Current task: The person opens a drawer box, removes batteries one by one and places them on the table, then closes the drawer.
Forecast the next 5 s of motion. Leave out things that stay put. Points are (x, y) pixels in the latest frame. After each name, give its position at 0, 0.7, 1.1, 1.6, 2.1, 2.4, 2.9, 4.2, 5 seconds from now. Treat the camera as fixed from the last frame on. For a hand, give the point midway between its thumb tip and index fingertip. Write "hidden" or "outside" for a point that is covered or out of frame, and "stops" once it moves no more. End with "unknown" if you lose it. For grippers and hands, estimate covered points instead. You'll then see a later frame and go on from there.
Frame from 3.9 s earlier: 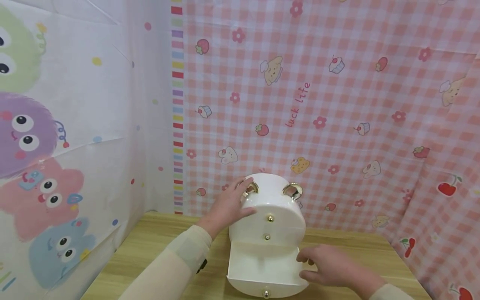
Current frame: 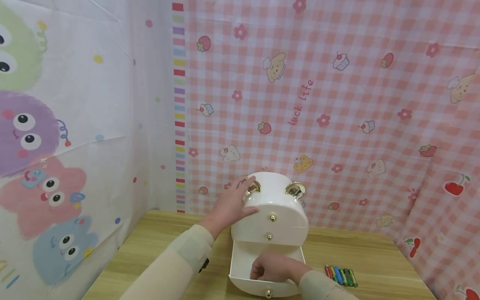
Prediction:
white bottom drawer with gold knob: (269, 278) (269, 278) (269, 278) (269, 278) (268, 276) (268, 273) (269, 271) (269, 267) (269, 262)
right hand: (254, 277) (254, 278) (274, 277) (261, 278) (269, 283) (267, 277) (267, 278) (268, 275) (269, 268)

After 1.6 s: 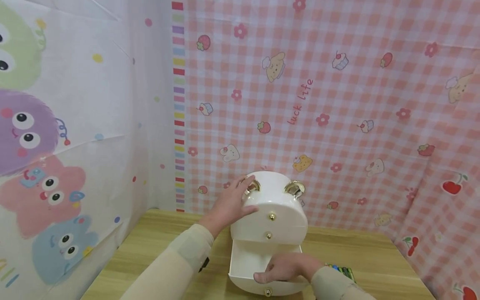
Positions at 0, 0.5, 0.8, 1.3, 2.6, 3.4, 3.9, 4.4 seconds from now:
white bottom drawer with gold knob: (268, 277) (267, 274) (267, 272) (268, 270) (268, 266) (268, 261) (268, 257) (268, 254)
right hand: (261, 276) (268, 281) (267, 276) (267, 277) (267, 274) (268, 267) (266, 262) (266, 257)

